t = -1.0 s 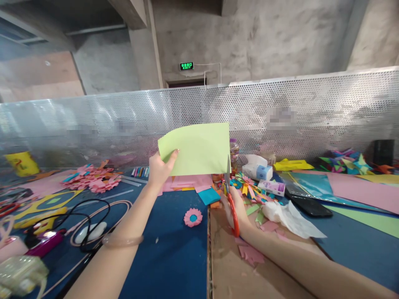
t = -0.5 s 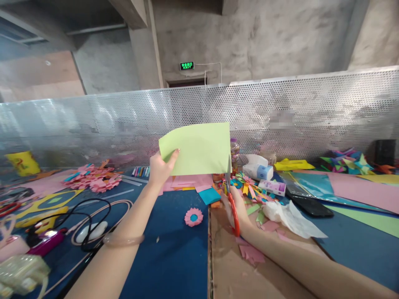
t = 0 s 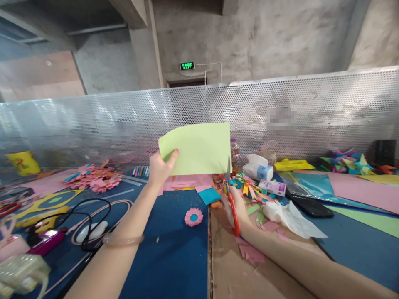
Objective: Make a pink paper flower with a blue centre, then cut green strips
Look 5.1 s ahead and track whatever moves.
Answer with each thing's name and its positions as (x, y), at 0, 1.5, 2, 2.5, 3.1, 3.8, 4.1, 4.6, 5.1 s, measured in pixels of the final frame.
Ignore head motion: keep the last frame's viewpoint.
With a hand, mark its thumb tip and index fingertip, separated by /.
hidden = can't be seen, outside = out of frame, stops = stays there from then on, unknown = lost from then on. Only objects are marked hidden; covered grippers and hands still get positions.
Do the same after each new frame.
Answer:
light green paper sheet: (198, 149) (146, 132) (184, 138) (186, 134) (197, 136) (196, 136) (196, 136) (196, 137) (193, 138)
scissors with red and yellow handles: (230, 194) (234, 194) (224, 196) (225, 194) (225, 193) (225, 191) (224, 189) (225, 190) (222, 187)
left hand: (178, 151)/(175, 147) (157, 149)/(158, 151) (187, 156)/(185, 159) (198, 159)/(195, 159) (206, 163)/(204, 164) (205, 163)/(204, 163) stops

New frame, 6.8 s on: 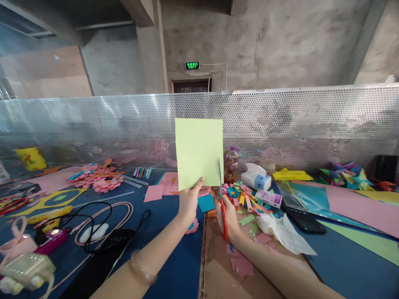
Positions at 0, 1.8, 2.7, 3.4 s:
light green paper sheet: (199, 153) (206, 160) stops
left hand: (205, 179)/(204, 177) (210, 184)/(210, 184) (212, 186)/(211, 184) (213, 186)/(212, 184)

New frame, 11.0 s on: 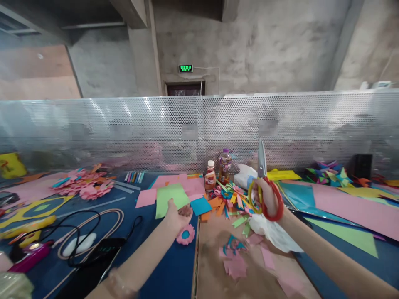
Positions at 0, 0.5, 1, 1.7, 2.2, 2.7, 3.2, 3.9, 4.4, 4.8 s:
scissors with red and yellow handles: (264, 180) (273, 201) (272, 202) (272, 203) (262, 213) (251, 225) (254, 218) stops
light green paper strip: hidden hidden hidden (240, 179) (239, 205) (238, 219) (238, 229) (236, 232) stops
left hand: (174, 198)/(179, 200) (224, 185)/(226, 183) (226, 183)/(224, 181) (231, 195)/(230, 188) (232, 226)/(231, 225) (236, 237)/(237, 236) (235, 240)/(235, 241) (237, 242)/(233, 241) stops
right hand: (255, 179)/(259, 189) (263, 197)/(269, 209) unknown

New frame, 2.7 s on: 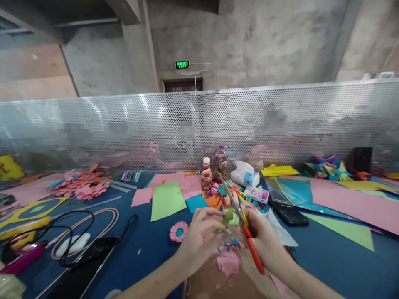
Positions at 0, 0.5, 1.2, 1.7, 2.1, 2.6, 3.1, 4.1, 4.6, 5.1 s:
scissors with red and yellow handles: (243, 223) (245, 215) (244, 214) (245, 216) (245, 216) (246, 215) (246, 213) (256, 209) (253, 214) (254, 215)
light green paper strip: (229, 217) (230, 227) (228, 230) (229, 231) (228, 230) (227, 229) (226, 232) (228, 235) (231, 234) (222, 229)
left hand: (226, 235)/(228, 234) (226, 238)/(227, 238) (228, 240)/(225, 238) (230, 239)/(226, 242) (229, 238)/(225, 241) (225, 236)/(223, 239) (225, 237)/(224, 240) (225, 241)/(225, 244) (232, 240)/(229, 240) (220, 225)/(218, 225)
right hand: (232, 232)/(235, 224) (234, 227)/(239, 216) (238, 225)/(238, 212) (240, 228)/(239, 214) (242, 230)/(241, 217) (242, 229)/(242, 218) (233, 224)/(240, 213) (239, 220)/(246, 215) (235, 225)/(243, 221) (238, 217)/(240, 220)

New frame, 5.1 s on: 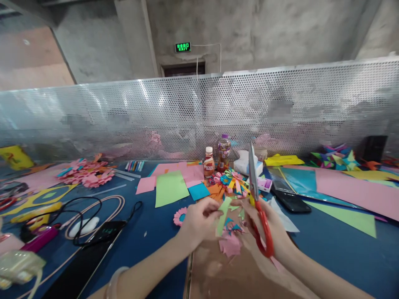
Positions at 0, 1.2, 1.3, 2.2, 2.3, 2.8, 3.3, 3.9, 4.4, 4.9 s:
scissors with red and yellow handles: (256, 203) (240, 212) (240, 212) (239, 214) (239, 214) (238, 211) (242, 203) (247, 198) (239, 209) (243, 204)
light green paper strip: (223, 215) (193, 191) (194, 192) (200, 194) (200, 194) (198, 198) (211, 209) (218, 225) (221, 227) (224, 214)
left hand: (222, 211)/(220, 211) (195, 187)/(195, 186) (196, 189)/(197, 188) (201, 199)/(200, 188) (200, 199)/(200, 186) (200, 200)/(202, 194) (215, 213)/(210, 196) (218, 221)/(222, 214) (227, 239)/(229, 235) (227, 224)/(224, 217)
right hand: (240, 204)/(241, 207) (240, 213)/(243, 240) (241, 214)/(244, 241) unknown

